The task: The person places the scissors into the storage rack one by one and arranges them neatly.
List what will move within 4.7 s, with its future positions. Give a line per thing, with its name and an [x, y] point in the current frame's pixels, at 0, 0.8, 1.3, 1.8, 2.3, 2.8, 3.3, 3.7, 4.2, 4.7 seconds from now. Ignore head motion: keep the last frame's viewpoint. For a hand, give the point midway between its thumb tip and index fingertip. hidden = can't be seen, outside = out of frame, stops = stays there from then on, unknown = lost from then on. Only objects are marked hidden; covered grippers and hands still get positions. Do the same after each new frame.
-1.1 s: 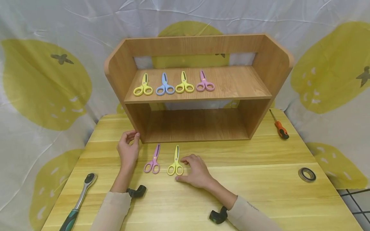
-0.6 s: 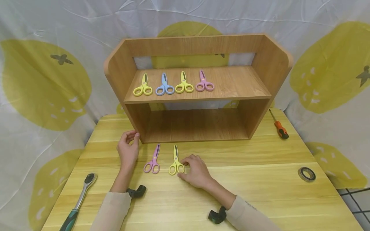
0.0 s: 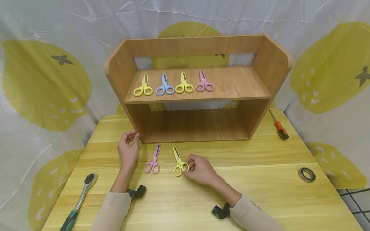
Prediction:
yellow scissors: [179, 162] [189, 156] [205, 134] [227, 87] [225, 77] [223, 81] stops
right hand: [180, 170] [192, 162] [210, 142] [231, 93] [227, 80] [224, 85] [227, 84] [226, 97] [199, 133] [172, 161]

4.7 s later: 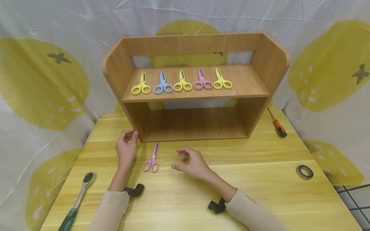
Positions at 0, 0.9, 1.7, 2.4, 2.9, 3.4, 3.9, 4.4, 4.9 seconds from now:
pink scissors: [153, 159] [153, 159] [154, 159] [158, 158] [166, 154] [184, 141] [212, 116] [244, 84] [246, 79]
right hand: [170, 159] [152, 167] [150, 167] [156, 164] [166, 159] [184, 146] [215, 123] [246, 90] [247, 81]

